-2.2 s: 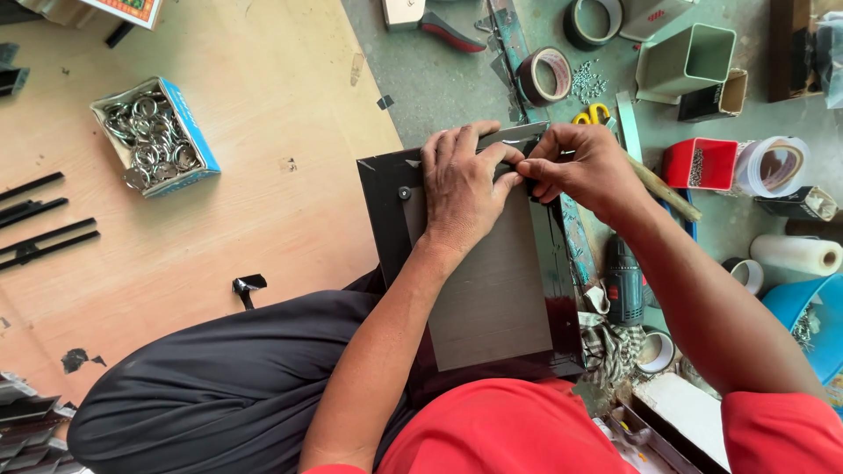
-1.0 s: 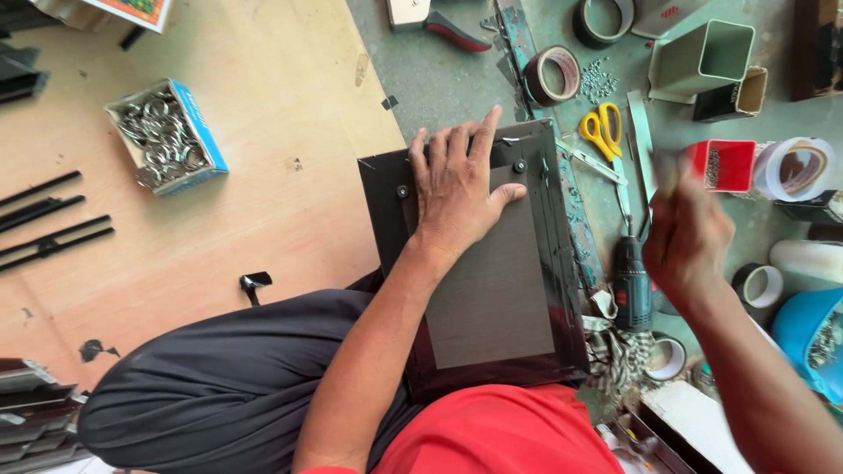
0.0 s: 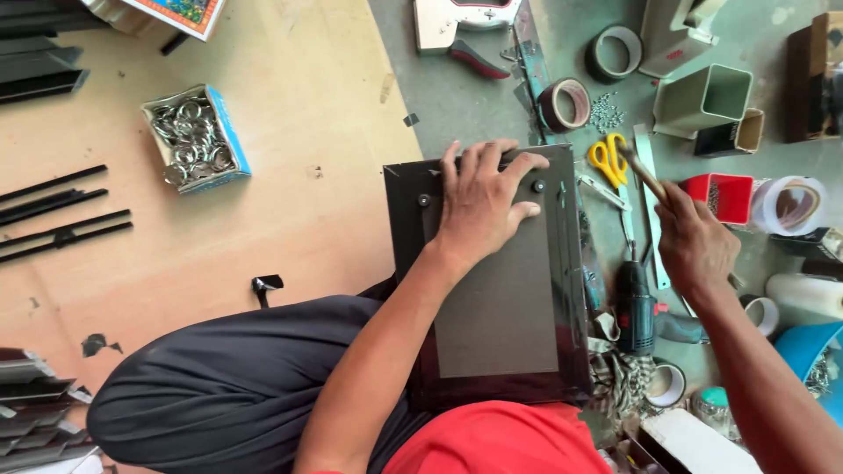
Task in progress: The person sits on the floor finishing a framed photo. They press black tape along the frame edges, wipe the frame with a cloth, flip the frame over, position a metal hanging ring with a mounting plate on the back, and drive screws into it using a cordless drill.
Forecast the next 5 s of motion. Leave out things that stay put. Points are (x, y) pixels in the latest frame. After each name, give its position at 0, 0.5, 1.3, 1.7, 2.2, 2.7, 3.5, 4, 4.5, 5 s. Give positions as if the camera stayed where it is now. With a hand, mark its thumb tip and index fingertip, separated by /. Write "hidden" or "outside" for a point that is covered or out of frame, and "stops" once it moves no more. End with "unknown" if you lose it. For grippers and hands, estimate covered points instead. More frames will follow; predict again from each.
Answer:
black photo frame: (490, 279) (493, 276) (486, 276) (486, 272) (490, 275) (496, 266) (502, 268) (472, 237) (492, 279) (500, 286)
wooden-handled hammer: (643, 172) (672, 256) stops
cordless drill: (636, 309) (637, 311) (665, 216) (659, 191) (646, 180) (649, 176) (672, 270) (689, 303) stops
left hand: (534, 213)/(541, 160) (540, 202)/(541, 184) (540, 199)/(548, 181) (537, 200)/(548, 185) (540, 196)/(543, 181) (542, 184)/(548, 173) (464, 160)/(420, 99) (389, 277)/(327, 270) (490, 254)/(453, 157) (496, 278)/(457, 177)
right hand: (661, 206)/(669, 188) (649, 349)/(665, 289) (673, 257)/(676, 225) (687, 237)/(674, 199) (679, 230)/(669, 196) (679, 222)/(683, 188) (645, 284)/(674, 259) (539, 231)/(578, 168) (487, 257)/(489, 177) (587, 267)/(635, 235)

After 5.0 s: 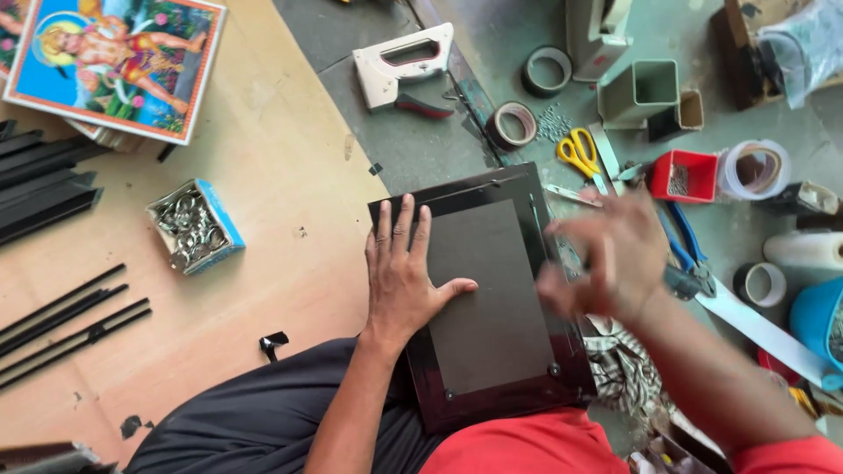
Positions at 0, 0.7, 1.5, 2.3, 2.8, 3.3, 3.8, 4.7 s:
steel ruler: (606, 155) (612, 152) (552, 214) (525, 211) (497, 216) (493, 218) (491, 218) (498, 218)
left hand: (478, 291)/(424, 211) (396, 235)/(373, 202) (394, 246)/(378, 209) stops
right hand: (542, 263)/(569, 227) (617, 179)/(626, 176) (476, 224)/(498, 220) (554, 205)/(573, 193) (508, 205)/(521, 193) (461, 212)/(473, 219) (460, 208)/(472, 217) (460, 201)/(471, 209)

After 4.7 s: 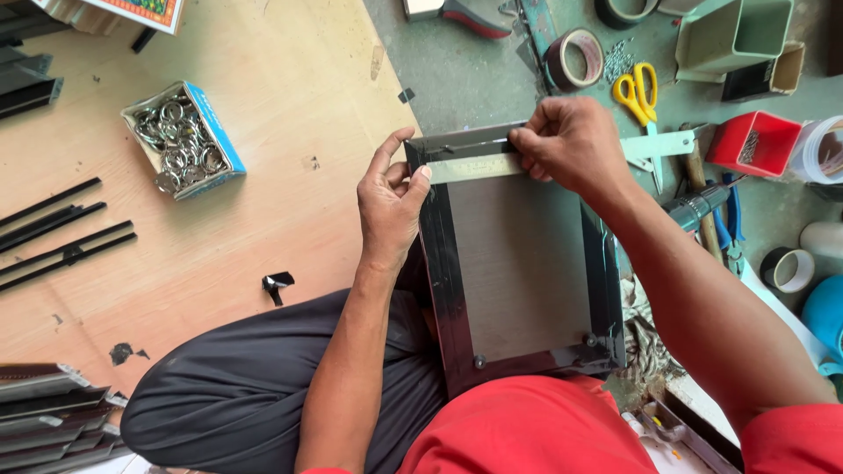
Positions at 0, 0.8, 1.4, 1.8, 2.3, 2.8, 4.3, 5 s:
black photo frame: (516, 254) (529, 252) (529, 252) (529, 252) (529, 252) (529, 252) (526, 244) (535, 246)
steel ruler: (560, 158) (630, 45) (621, 81) stops
metal hanging ring with mounting plate: hidden hidden (433, 170) (471, 189) (504, 191) (554, 165) (520, 126) (522, 124)
left hand: (427, 173)/(410, 131) (197, 182)/(168, 166) (425, 172)/(422, 167) (456, 190)/(461, 192) (496, 205)/(491, 180) (492, 150)/(482, 102) (517, 153)/(505, 106) (519, 149)/(521, 125)
right hand: (514, 131)/(524, 142) (679, 103)/(685, 109) (495, 199)/(498, 180) (479, 212)/(483, 189) (517, 202)/(513, 185) (557, 156)/(560, 145) (537, 167)/(527, 142) (538, 177)/(526, 139)

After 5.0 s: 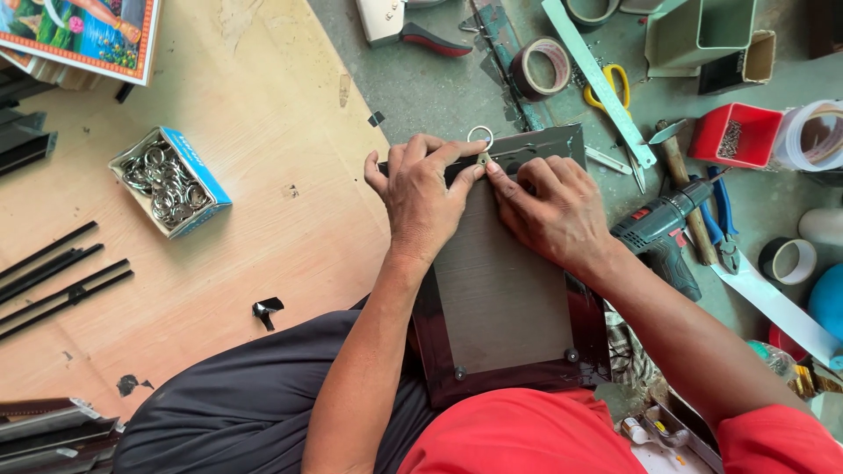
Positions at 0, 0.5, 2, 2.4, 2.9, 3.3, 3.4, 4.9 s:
black photo frame: (501, 267) (500, 264) (457, 290) (462, 289) (462, 294) stops
metal hanging ring with mounting plate: (482, 146) (475, 142) (437, 163) (437, 158) (445, 164) stops
left hand: (482, 169)/(483, 146) (475, 171)/(474, 148) (433, 190)/(432, 164) (437, 187)/(434, 163) (447, 193)/(440, 167) (451, 194)/(443, 168) (451, 191)/(444, 167) (458, 187)/(459, 182)

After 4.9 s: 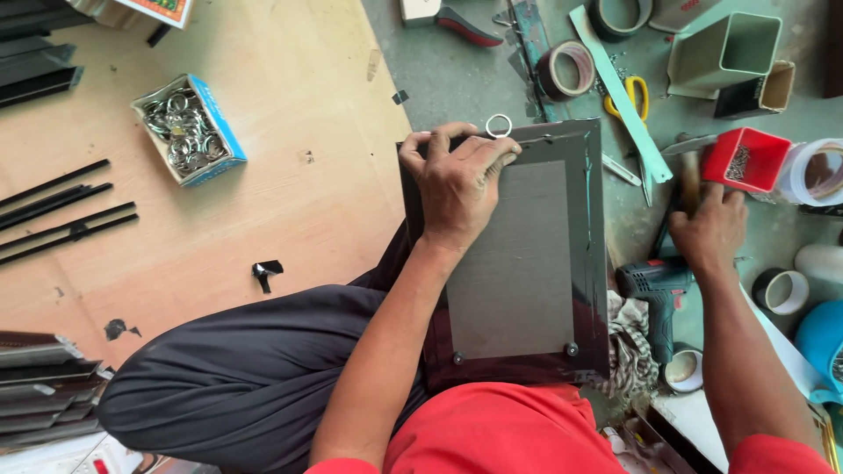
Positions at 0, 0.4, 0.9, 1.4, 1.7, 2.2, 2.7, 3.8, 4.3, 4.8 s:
wooden-handled hammer: (690, 184) (785, 150) (566, 164) (600, 168) (689, 121) (628, 187) (648, 212) (648, 212) (648, 212) hidden
left hand: (509, 151)/(512, 146) (509, 152)/(511, 146) (507, 151)/(508, 145) (510, 160)/(515, 156) (510, 152)/(516, 146) (504, 157)/(506, 133) (501, 155)/(502, 130) (501, 153)/(504, 130) (497, 154)/(498, 131) (493, 156)/(492, 131)
right hand: (678, 216)/(704, 187) (742, 196)/(744, 193) (640, 186)/(621, 158) (654, 212)/(621, 177) (692, 162)/(703, 129) (609, 172)/(618, 148) (541, 151)/(542, 143) (762, 98)/(767, 88) (630, 119)/(626, 112) (528, 147)/(531, 143)

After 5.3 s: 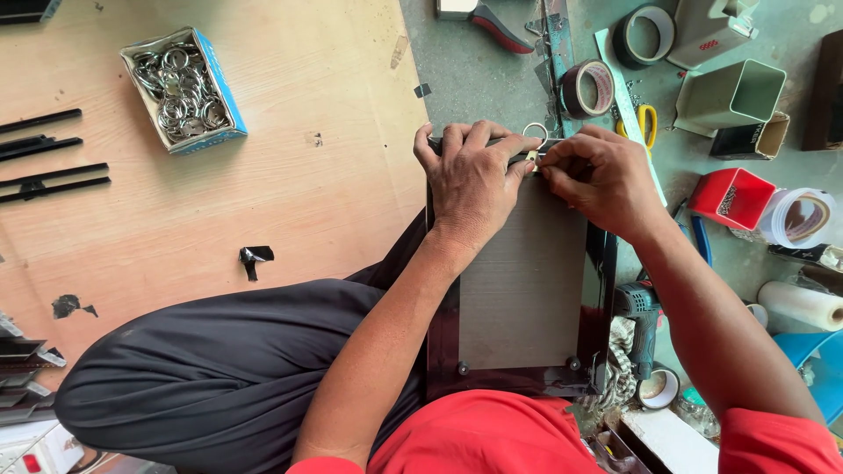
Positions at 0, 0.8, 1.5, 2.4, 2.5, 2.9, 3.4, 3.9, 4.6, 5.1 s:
wooden-handled hammer: hidden hidden hidden hidden hidden (648, 236) (633, 189) (767, 175) hidden hidden
cordless drill: (637, 304) (637, 304) (637, 304) (637, 304) (637, 304) (637, 304) hidden hidden (665, 298) (770, 282)
right hand: (551, 171)/(546, 162) (565, 165)/(564, 161) (547, 171)/(550, 161) (542, 174)/(548, 156) (565, 166)/(575, 134) (620, 235)/(645, 212) (670, 226)/(661, 188) (732, 218)/(743, 203) (634, 348)/(678, 315) (730, 313)/(738, 310)

